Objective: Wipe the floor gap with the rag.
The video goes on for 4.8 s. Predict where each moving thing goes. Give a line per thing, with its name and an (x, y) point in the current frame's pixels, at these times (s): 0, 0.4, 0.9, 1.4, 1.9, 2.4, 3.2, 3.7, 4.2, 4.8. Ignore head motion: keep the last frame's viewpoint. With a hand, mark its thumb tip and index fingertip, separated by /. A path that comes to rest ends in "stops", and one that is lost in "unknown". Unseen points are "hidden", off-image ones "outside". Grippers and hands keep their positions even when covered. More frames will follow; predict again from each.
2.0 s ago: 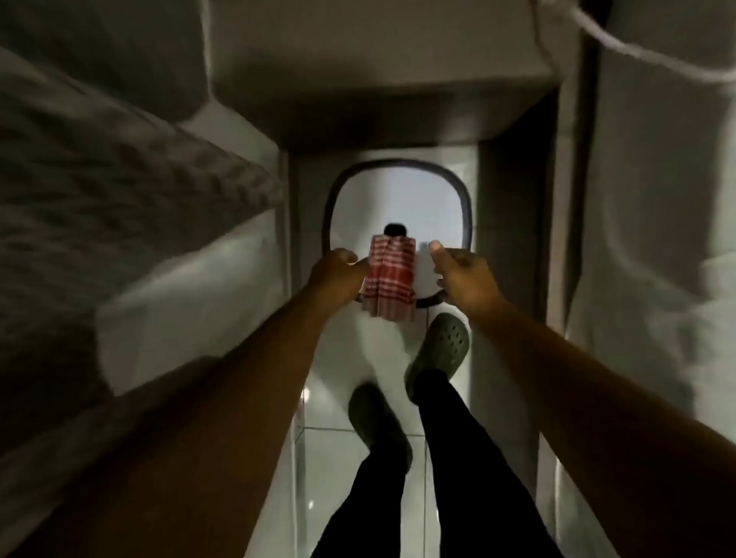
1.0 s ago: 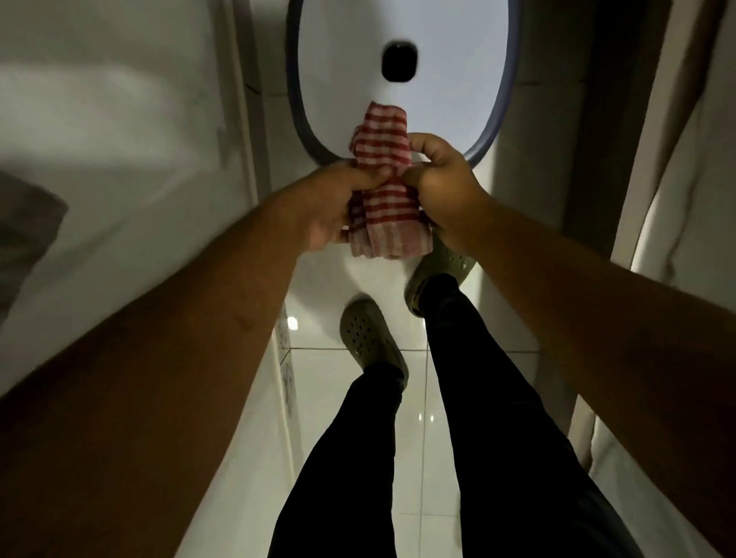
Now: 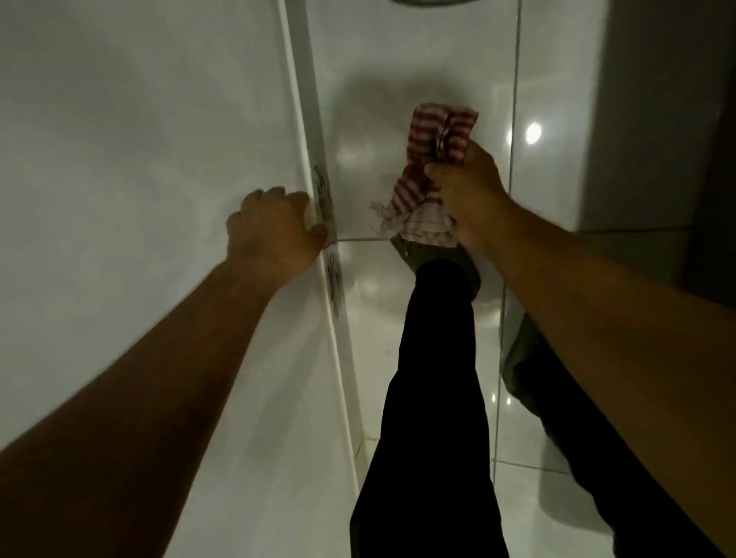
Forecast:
red and white checkered rag: (428, 175) (395, 270) (350, 305) (342, 315) (344, 299) (345, 297) (344, 270) (337, 225) (333, 200) (331, 200)
left hand: (327, 226)/(303, 206) (301, 300)/(276, 262) (299, 314)/(294, 273) (307, 322)/(294, 280) (297, 332)/(281, 283) (307, 312)/(280, 273) (300, 296)/(277, 249) (292, 296)/(270, 253) (301, 249)/(284, 195) (283, 201)/(269, 143)
right hand: (430, 170)/(431, 147) (400, 265)/(394, 250) (353, 310)/(349, 296) (337, 344)/(335, 324) (322, 322)/(333, 300) (324, 308)/(329, 293) (332, 281)/(326, 267) (318, 242)/(324, 223) (311, 223)/(318, 202) (312, 229)/(321, 202)

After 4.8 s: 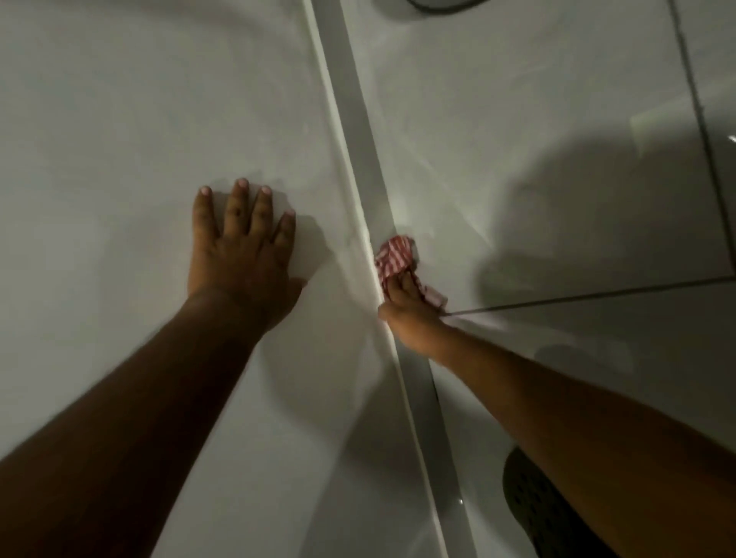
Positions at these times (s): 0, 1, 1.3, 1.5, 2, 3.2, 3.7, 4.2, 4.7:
red and white checkered rag: (400, 265) (385, 191) (406, 261) (388, 194) (416, 291) (415, 347) (425, 365) (415, 327) (417, 323)
left hand: (310, 269)/(291, 199) (340, 278)/(314, 217) (335, 282)/(312, 221) (341, 285)/(319, 225) (329, 286)/(308, 223) (339, 358)/(314, 289) (349, 416)/(319, 338) (354, 421)/(329, 345) (382, 385)/(372, 335)
right hand: (378, 305)/(390, 271) (368, 205)/(380, 195) (385, 305)/(396, 289) (368, 213)/(380, 205) (420, 292)/(424, 301) (383, 401)/(406, 353) (410, 384)/(417, 356) (392, 372)/(407, 341) (407, 337)/(414, 310)

